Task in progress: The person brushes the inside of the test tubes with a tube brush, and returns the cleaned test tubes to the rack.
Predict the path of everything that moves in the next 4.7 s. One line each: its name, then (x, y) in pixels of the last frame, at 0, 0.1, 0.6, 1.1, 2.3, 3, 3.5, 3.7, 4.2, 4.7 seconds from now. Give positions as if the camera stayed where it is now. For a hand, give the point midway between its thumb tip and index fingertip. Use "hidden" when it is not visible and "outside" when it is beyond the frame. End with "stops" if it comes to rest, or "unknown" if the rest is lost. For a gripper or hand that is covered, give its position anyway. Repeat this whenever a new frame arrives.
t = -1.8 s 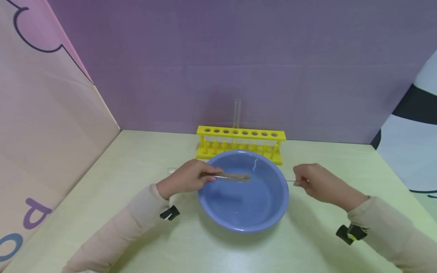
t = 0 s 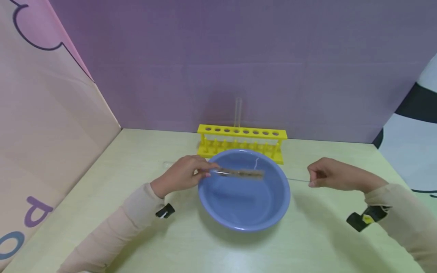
clear glass test tube: (200, 169) (199, 169) (196, 170) (194, 169) (188, 170) stops
wire tube brush with brown bristles: (262, 175) (263, 175) (265, 174) (266, 173) (266, 173) (268, 172) (270, 172) (270, 172) (271, 173) (274, 172)
left hand: (216, 172) (215, 172) (213, 173) (212, 173) (208, 174) (206, 172) stops
right hand: (312, 186) (312, 185) (314, 183) (314, 179) (316, 176) (319, 176) (320, 175) (320, 175) (321, 175) (325, 175)

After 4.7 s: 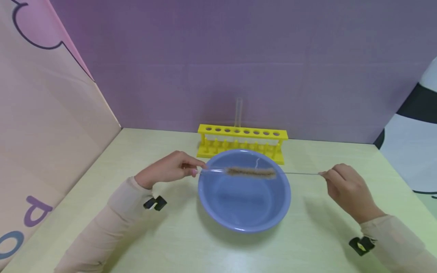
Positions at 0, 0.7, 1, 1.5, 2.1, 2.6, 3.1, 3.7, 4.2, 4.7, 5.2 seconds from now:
wire tube brush with brown bristles: (274, 173) (276, 172) (275, 172) (275, 171) (271, 172) (268, 171) (268, 172) (268, 172) (265, 174) (262, 175) (259, 175)
right hand: (326, 175) (327, 174) (325, 174) (326, 174) (321, 176) (318, 177) (316, 178) (315, 178) (315, 184) (309, 188) (309, 187)

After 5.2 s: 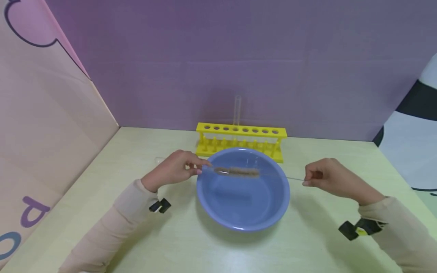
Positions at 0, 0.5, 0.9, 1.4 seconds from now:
wire tube brush with brown bristles: (258, 174) (256, 173) (254, 172) (249, 172)

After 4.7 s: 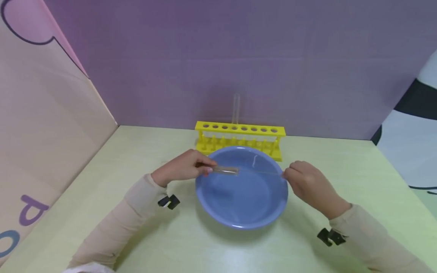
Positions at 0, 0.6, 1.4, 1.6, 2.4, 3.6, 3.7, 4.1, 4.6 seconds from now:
clear glass test tube: (200, 168) (202, 167) (205, 167) (205, 167) (208, 168) (211, 170) stops
wire tube brush with brown bristles: (238, 171) (234, 170) (230, 170) (230, 170) (225, 170) (220, 171) stops
left hand: (216, 170) (219, 171) (221, 170) (222, 171) (224, 173) stops
right hand: (283, 176) (282, 182) (279, 185) (279, 185) (273, 182) (261, 179) (262, 179) (262, 177) (256, 180)

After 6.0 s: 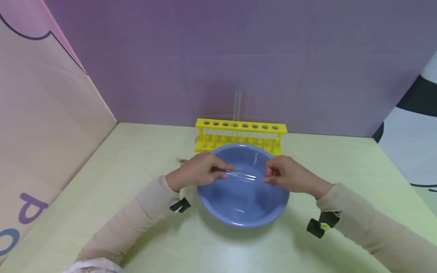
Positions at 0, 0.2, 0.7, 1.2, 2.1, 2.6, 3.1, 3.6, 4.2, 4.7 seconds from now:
clear glass test tube: (216, 170) (216, 169) (215, 169) (213, 169) (208, 170) (207, 170) (205, 170) (202, 169) (199, 169) (192, 168)
wire tube brush with brown bristles: (225, 171) (225, 171) (228, 171) (231, 171) (237, 173) (241, 172) (243, 172) (248, 173) (254, 174) (260, 172)
left hand: (232, 175) (232, 175) (232, 174) (228, 172) (224, 173) (223, 173) (220, 172) (219, 171) (215, 172) (210, 170)
right hand: (269, 181) (269, 182) (276, 182) (280, 181) (292, 178) (295, 178) (298, 178) (303, 179) (312, 180) (315, 177)

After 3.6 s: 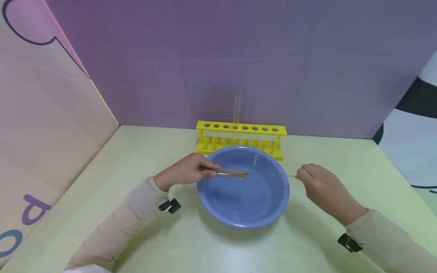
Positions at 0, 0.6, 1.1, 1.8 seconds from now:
clear glass test tube: (203, 171) (199, 170) (193, 169) (189, 168)
wire tube brush with brown bristles: (248, 174) (254, 175) (259, 173) (265, 173)
left hand: (219, 172) (215, 173) (210, 171) (207, 171)
right hand: (303, 180) (311, 181) (314, 177) (319, 178)

